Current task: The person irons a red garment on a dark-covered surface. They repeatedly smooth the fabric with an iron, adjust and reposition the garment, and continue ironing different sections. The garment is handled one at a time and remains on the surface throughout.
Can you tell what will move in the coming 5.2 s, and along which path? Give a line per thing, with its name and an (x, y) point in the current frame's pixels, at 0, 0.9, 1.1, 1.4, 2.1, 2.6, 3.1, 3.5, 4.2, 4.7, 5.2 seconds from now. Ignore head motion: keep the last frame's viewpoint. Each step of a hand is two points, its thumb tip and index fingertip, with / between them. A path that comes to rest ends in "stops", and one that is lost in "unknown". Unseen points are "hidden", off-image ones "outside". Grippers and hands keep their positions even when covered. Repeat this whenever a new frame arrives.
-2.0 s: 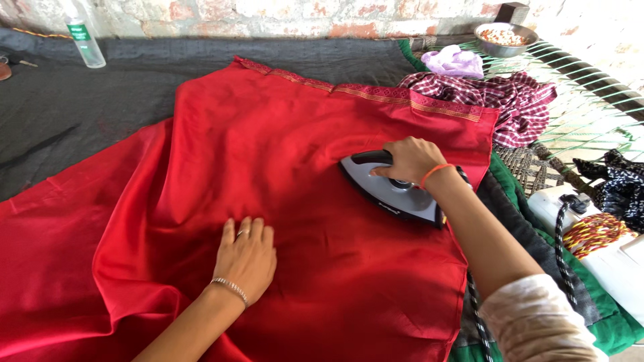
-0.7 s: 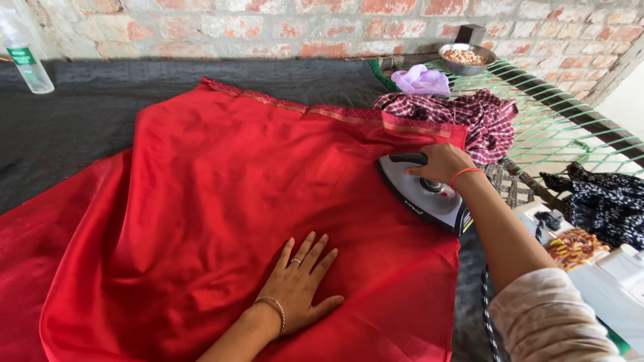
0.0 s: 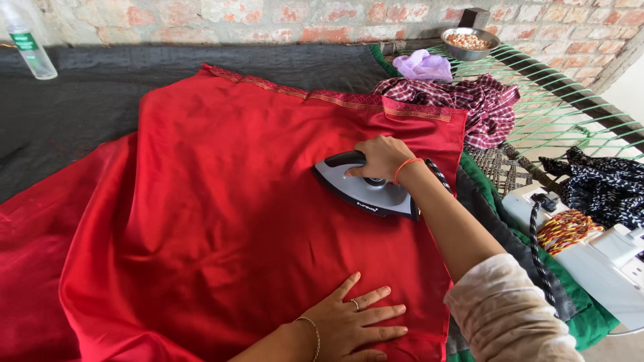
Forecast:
grey and black electric iron: (368, 185) (365, 200) (399, 195) (383, 163) (444, 163) (299, 240) (198, 223) (173, 275) (275, 245) (230, 218) (186, 277)
red satin garment with gold border: (247, 221) (229, 241) (235, 232) (235, 216) (220, 254) (192, 303) (177, 288) (159, 298) (169, 303) (116, 345) (100, 328)
left hand: (383, 360)/(402, 331) (382, 353)/(395, 309) (372, 325)/(365, 274) (371, 320)/(364, 270) (381, 324)/(387, 315) (176, 302)/(165, 281) outside outside outside outside outside/(96, 359)
right hand: (348, 179)/(364, 162) (345, 192)/(361, 175) (374, 184)/(391, 168) (367, 153)/(383, 140) (429, 149)/(454, 136) (269, 238)/(288, 202) (162, 219)/(186, 194) (133, 281)/(150, 244) (236, 244)/(255, 215) (196, 217)/(228, 190) (162, 268)/(169, 235)

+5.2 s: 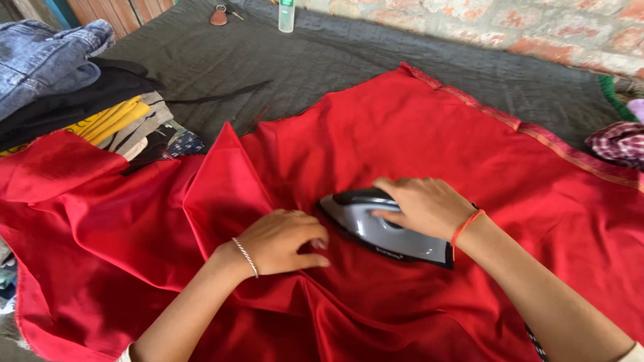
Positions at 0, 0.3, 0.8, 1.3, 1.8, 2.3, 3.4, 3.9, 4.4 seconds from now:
grey and black electric iron: (386, 227) (341, 178) (303, 172) (357, 176) (353, 138) (410, 132) (439, 215) (511, 227) (551, 205)
red satin garment with gold border: (337, 233) (328, 232) (329, 223) (314, 218) (378, 219) stops
left hand: (323, 266)/(318, 253) (298, 239)/(291, 224) (214, 190)/(215, 185) (257, 180)/(260, 165) (323, 181)/(298, 150) (322, 181)/(300, 150) (320, 182)/(299, 152) (319, 181)/(300, 150) (315, 180)/(297, 152)
right hand: (375, 212)/(382, 190) (327, 162)/(341, 146) (283, 161)/(299, 146) (336, 160)/(355, 148) (336, 121)/(354, 112) (397, 112)/(414, 111) (428, 207)/(445, 194) (495, 209)/(514, 198) (535, 184)/(556, 179)

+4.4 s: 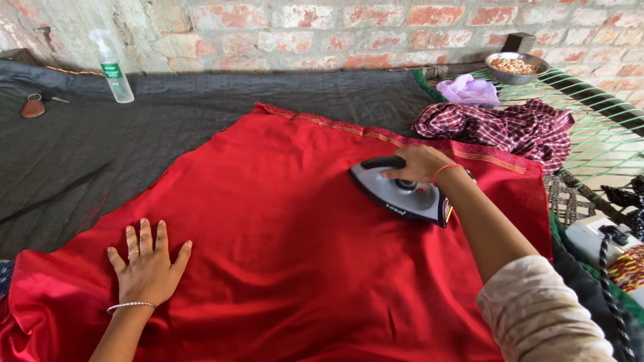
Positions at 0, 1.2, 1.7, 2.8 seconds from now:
grey and black electric iron: (401, 190) (452, 279) (480, 268) (419, 223)
red satin garment with gold border: (277, 251) (269, 294) (248, 322) (243, 291)
left hand: (188, 246)/(160, 223) (312, 341)/(310, 331) outside outside/(381, 359)
right hand: (382, 178)/(398, 167) (430, 265)/(449, 249) (459, 246)/(483, 229) (402, 209)/(423, 194)

